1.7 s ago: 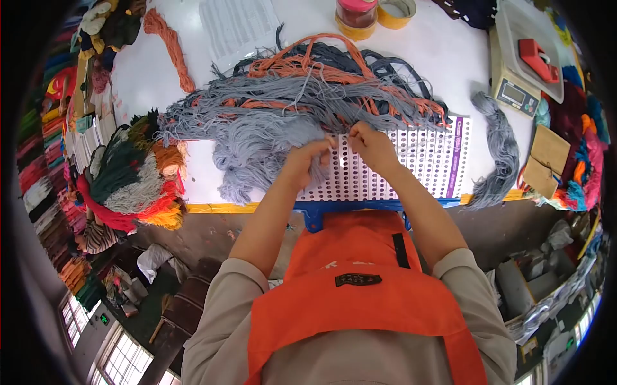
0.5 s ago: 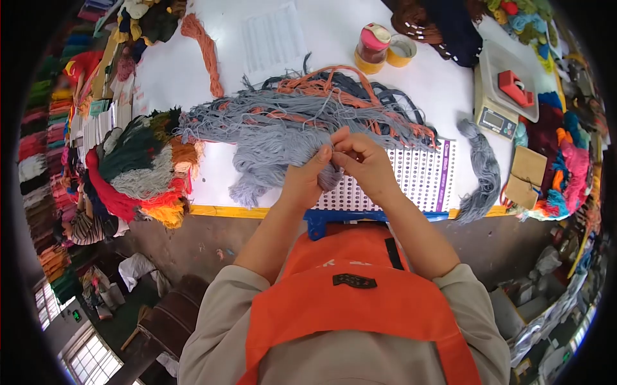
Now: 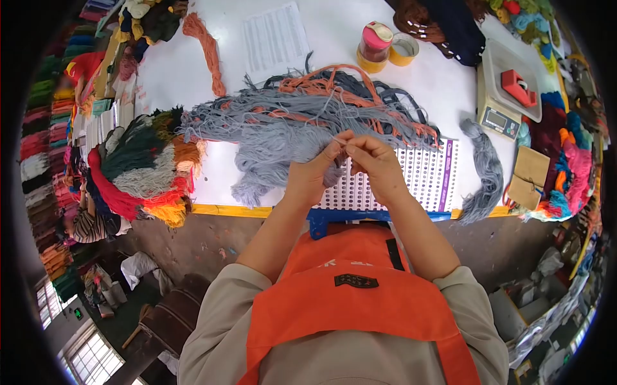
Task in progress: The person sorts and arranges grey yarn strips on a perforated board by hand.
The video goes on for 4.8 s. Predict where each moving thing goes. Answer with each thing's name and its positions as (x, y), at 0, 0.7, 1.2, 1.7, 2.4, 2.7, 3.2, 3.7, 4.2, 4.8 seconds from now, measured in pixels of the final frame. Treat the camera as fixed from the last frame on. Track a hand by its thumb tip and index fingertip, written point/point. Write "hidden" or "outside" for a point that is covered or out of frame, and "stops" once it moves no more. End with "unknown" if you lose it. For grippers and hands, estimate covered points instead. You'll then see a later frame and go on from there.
light grey-blue yarn bundle: (281, 156) (288, 154) (299, 154) (303, 148) (272, 148) (292, 154) (292, 152) (276, 157) (304, 152) (308, 151)
left hand: (330, 140)/(343, 136) (341, 146)/(346, 148) (359, 153)/(356, 160) (368, 158)/(370, 153) (279, 130)/(285, 126) (337, 141)/(354, 132) (336, 140)/(350, 140) (312, 148)/(319, 144) (368, 149)/(366, 161) (373, 157)/(374, 159)
right hand: (355, 147)/(351, 148) (402, 150)/(401, 148) (368, 150)/(372, 146) (368, 152)/(369, 148) (361, 157)/(366, 152) (354, 155)/(354, 150) (377, 146)/(373, 145) (461, 163)/(459, 156) (377, 151)/(379, 148) (375, 154)/(377, 150)

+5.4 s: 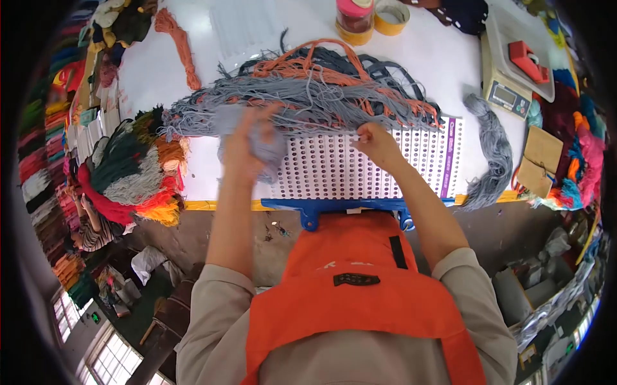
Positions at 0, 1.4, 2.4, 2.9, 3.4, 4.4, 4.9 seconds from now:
light grey-blue yarn bundle: (251, 141) (257, 152) (292, 140) (267, 133) (275, 144) (285, 161) (292, 161)
left hand: (245, 110)/(260, 112) (300, 139)/(311, 135) (358, 133)/(366, 135) (243, 108)/(246, 113) (312, 159)/(321, 161) (358, 156)/(371, 145) (356, 149)/(372, 147)
right hand: (356, 143)/(361, 134) (466, 140)/(466, 133) (377, 138)/(378, 133) (371, 141)/(378, 136) (420, 138)/(419, 122) (378, 162)/(372, 159) (404, 151)/(398, 151)

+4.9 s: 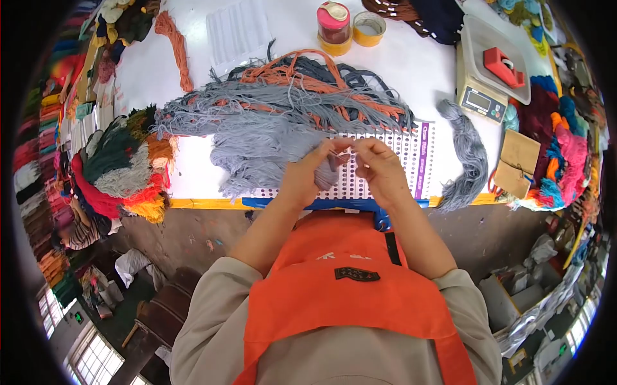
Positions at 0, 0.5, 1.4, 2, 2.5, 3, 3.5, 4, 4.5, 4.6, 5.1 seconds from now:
light grey-blue yarn bundle: (267, 152) (241, 156) (277, 146) (272, 144) (272, 142) (283, 145) (283, 145) (266, 149) (286, 143) (288, 142) (294, 141)
left hand: (323, 142)/(339, 142) (262, 149)/(271, 142) (345, 140)/(343, 144) (290, 129)/(289, 136) (311, 128)/(324, 117) (347, 133)/(360, 125) (337, 130)/(351, 127) (306, 134)/(313, 131) (361, 138)/(359, 144) (362, 137)/(361, 144) (369, 143)/(371, 141)
right hand: (368, 145)/(363, 145) (500, 158)/(495, 154) (361, 137)/(363, 134) (354, 143)/(360, 136) (356, 137)/(356, 134) (356, 142)/(354, 140) (373, 137)/(371, 135) (461, 145)/(459, 140) (369, 138)/(372, 134) stops

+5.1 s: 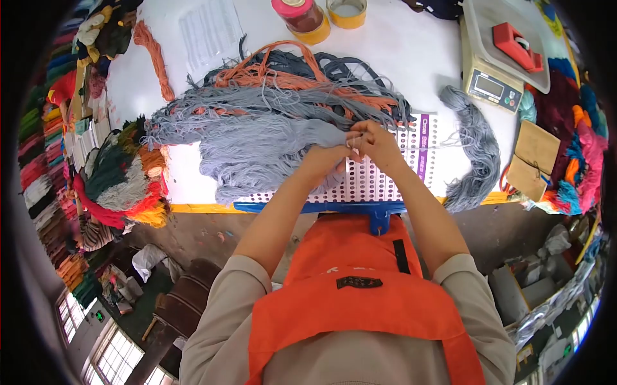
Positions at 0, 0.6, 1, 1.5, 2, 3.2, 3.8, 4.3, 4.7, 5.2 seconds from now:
light grey-blue yarn bundle: (265, 152) (242, 162) (246, 170) (245, 168) (248, 168) (272, 152) (275, 153) (248, 157) (254, 165) (255, 165)
left hand: (351, 148)/(356, 143) (223, 130)/(233, 127) (305, 147)/(334, 130) (319, 148)/(332, 137) (325, 148)/(336, 142) (359, 139)/(358, 145) (371, 148)/(369, 150) (225, 121)/(232, 120) (317, 147)/(343, 125) (330, 142)/(346, 130)
right hand: (355, 142)/(357, 132) (350, 146)/(354, 136) (327, 159)/(326, 154) (338, 152)/(334, 152) (349, 146)/(341, 147) (367, 135)/(373, 133) (365, 145)/(368, 137) (362, 145)/(369, 138) (342, 153)/(342, 145) (344, 150)/(343, 147)

